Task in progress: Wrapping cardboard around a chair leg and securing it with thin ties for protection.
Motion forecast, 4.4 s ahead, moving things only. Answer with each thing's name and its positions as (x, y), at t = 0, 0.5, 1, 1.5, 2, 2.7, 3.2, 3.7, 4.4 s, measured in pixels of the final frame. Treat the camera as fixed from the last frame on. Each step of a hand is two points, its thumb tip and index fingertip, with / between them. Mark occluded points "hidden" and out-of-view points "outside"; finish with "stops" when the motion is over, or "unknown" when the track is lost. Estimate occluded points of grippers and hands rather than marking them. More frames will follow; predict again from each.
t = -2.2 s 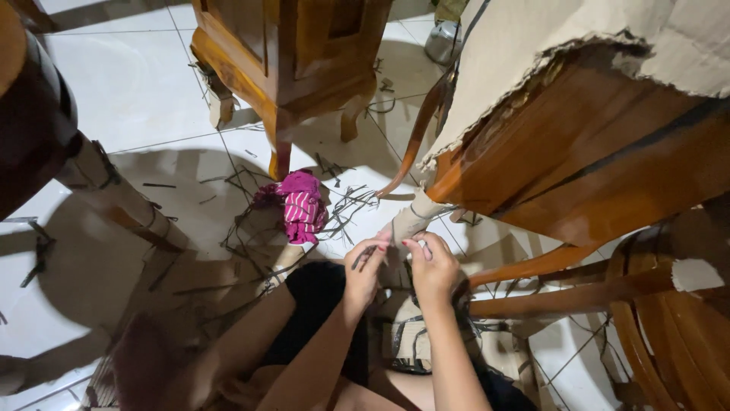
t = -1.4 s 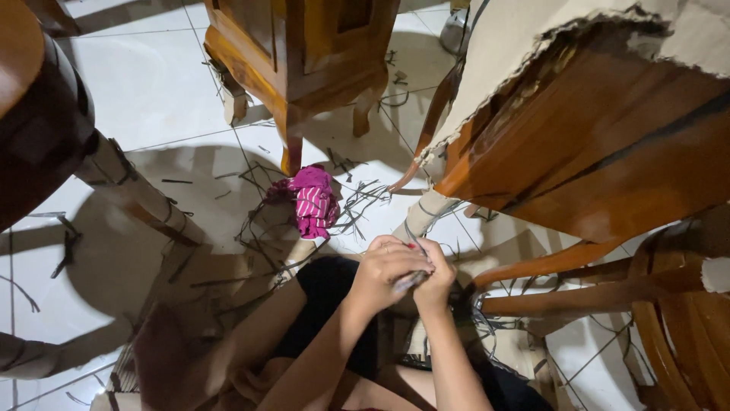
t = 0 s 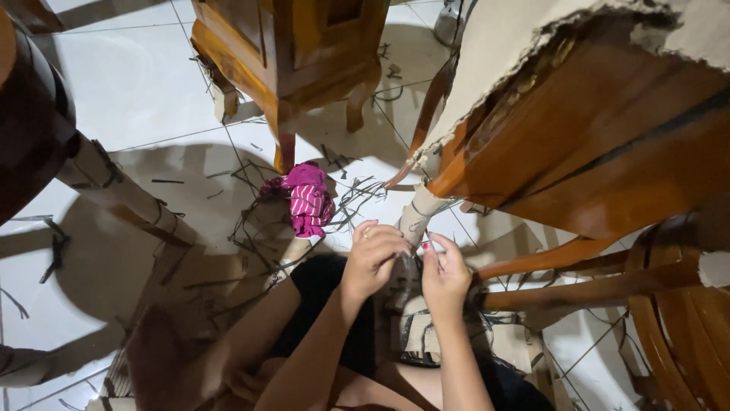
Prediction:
thin dark plastic tie: (415, 252) (417, 259) (419, 248) (405, 236) (419, 247) (417, 245) (410, 242) (411, 237) (400, 239)
left hand: (402, 248)/(408, 254) (410, 257)/(416, 259) (412, 237)/(420, 235) (403, 229)/(424, 229) (411, 235)/(417, 249) (412, 240)/(420, 252) (408, 238)/(398, 263) (408, 236)/(401, 258) (400, 227)/(410, 226)
right hand: (430, 249)/(430, 236) (428, 248)/(422, 245) (429, 260)/(421, 250) (421, 255)/(417, 246) (425, 264)/(417, 257) (433, 244)/(417, 245) (411, 250)/(416, 242) (417, 246)/(411, 246) (421, 246)/(407, 244)

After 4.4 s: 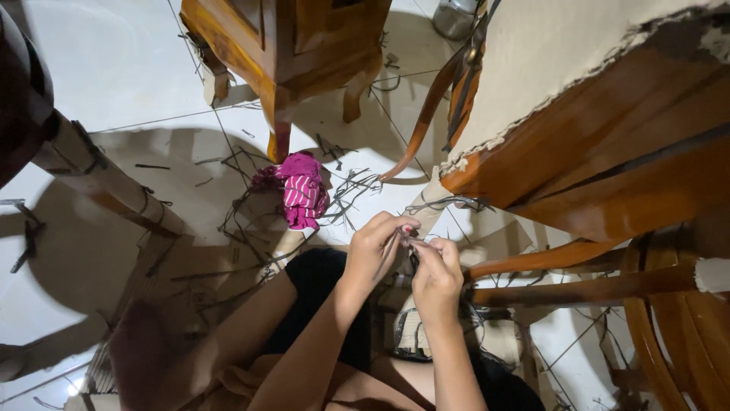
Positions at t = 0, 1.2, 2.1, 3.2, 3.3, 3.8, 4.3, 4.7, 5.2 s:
thin dark plastic tie: (406, 237) (402, 236) (405, 234) (406, 247) (405, 244) (404, 237) (405, 240) (391, 230) (399, 230)
left hand: (407, 225)/(418, 225) (399, 218)/(410, 223) (403, 220)/(411, 220) (407, 243)/(408, 243) (402, 237)/(403, 237) (382, 221)/(383, 225) (387, 255)/(378, 267) (367, 210)/(364, 217) (357, 206)/(366, 204)
right hand: (427, 245)/(413, 243) (418, 244)/(409, 238) (415, 242)/(407, 237) (410, 253)/(404, 250) (408, 253)/(403, 249) (415, 257)/(413, 257) (424, 251)/(417, 263) (414, 249)/(411, 265) (431, 233)/(425, 244)

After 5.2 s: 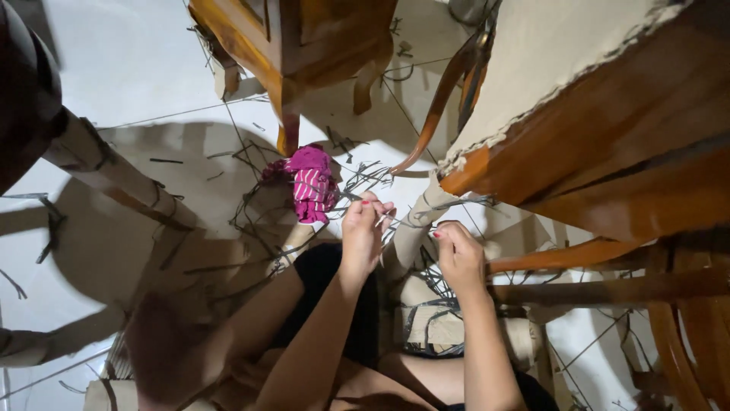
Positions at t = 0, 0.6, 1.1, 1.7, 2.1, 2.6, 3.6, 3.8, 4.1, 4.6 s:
thin dark plastic tie: (408, 225) (414, 231) (415, 223) (422, 228) (425, 234) (419, 228) (421, 218) (425, 214) (424, 220) (416, 223)
left hand: (366, 200)/(376, 198) (405, 223)/(405, 223) (396, 206)/(396, 210) (413, 216)/(402, 208) (427, 231)/(428, 229) (421, 231)/(418, 230) (416, 218)/(414, 218) (417, 220)/(417, 219) (417, 224)/(421, 220) (407, 243)/(416, 208)
right hand: (441, 229)/(435, 239) (444, 240)/(438, 253) (432, 238)/(429, 250) (435, 229)/(432, 240) (428, 244)/(427, 256) (422, 241)/(422, 228) (422, 236)/(416, 233) (423, 236)/(416, 232) (417, 236)/(414, 227) (418, 232)/(419, 227)

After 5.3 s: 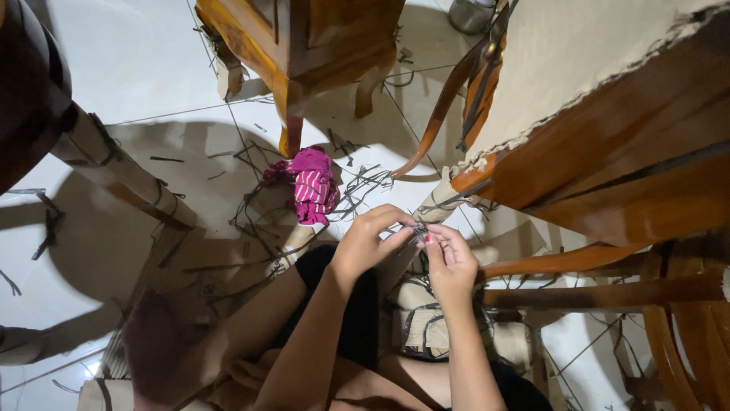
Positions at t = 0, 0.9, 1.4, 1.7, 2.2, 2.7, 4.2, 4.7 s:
right hand: (429, 237)/(428, 225) (422, 238)/(412, 235) (424, 229)/(418, 230) (414, 239)/(415, 233) (420, 233)/(425, 228) (422, 231)/(424, 229) (416, 236)/(411, 229) (417, 237)/(413, 233)

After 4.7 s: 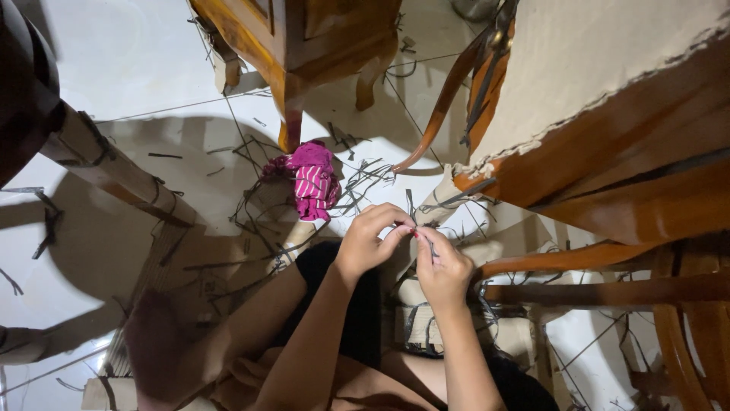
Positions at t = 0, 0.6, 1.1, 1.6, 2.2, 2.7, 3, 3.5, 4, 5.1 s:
thin dark plastic tie: hidden hidden hidden hidden hidden (455, 305) (453, 307) (428, 315) (442, 291) (434, 240)
left hand: (415, 228)/(414, 226) (413, 232)/(417, 225) (409, 227)/(411, 219) (389, 217)/(398, 222) (422, 276)/(422, 274) (426, 357)/(423, 343) (434, 345)/(428, 332) (437, 304)/(434, 303) (430, 285)/(424, 298) (395, 224)/(389, 203)
right hand: (419, 235)/(416, 231) (418, 237)/(414, 230) (417, 235)/(414, 229) (428, 230)/(429, 229) (456, 280)/(461, 279) (458, 315)/(462, 311) (447, 310)/(449, 300) (451, 311)/(451, 305) (460, 299)/(460, 291) (445, 243)/(450, 237)

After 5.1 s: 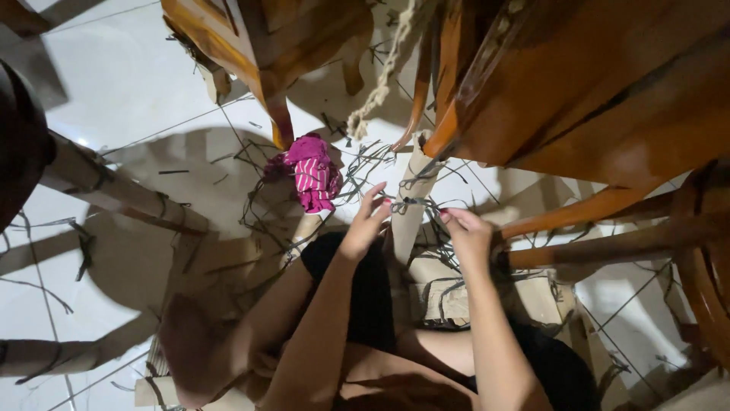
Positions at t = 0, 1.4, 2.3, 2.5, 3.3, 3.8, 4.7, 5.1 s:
thin dark plastic tie: (431, 212) (410, 249) (419, 244) (423, 242) (407, 233) (405, 228) (396, 231) (401, 235)
left hand: (388, 202)/(381, 182) (403, 253)/(394, 247) (416, 246)/(416, 246) (413, 245)/(422, 239) (409, 235)/(411, 232) (406, 227)/(402, 213) (388, 220)/(386, 214) (404, 242)/(399, 238)
right hand: (441, 213)/(447, 207) (426, 241)/(424, 242) (423, 248)/(423, 243) (415, 248)/(416, 246) (414, 236)/(411, 237) (413, 238)/(407, 238) stops

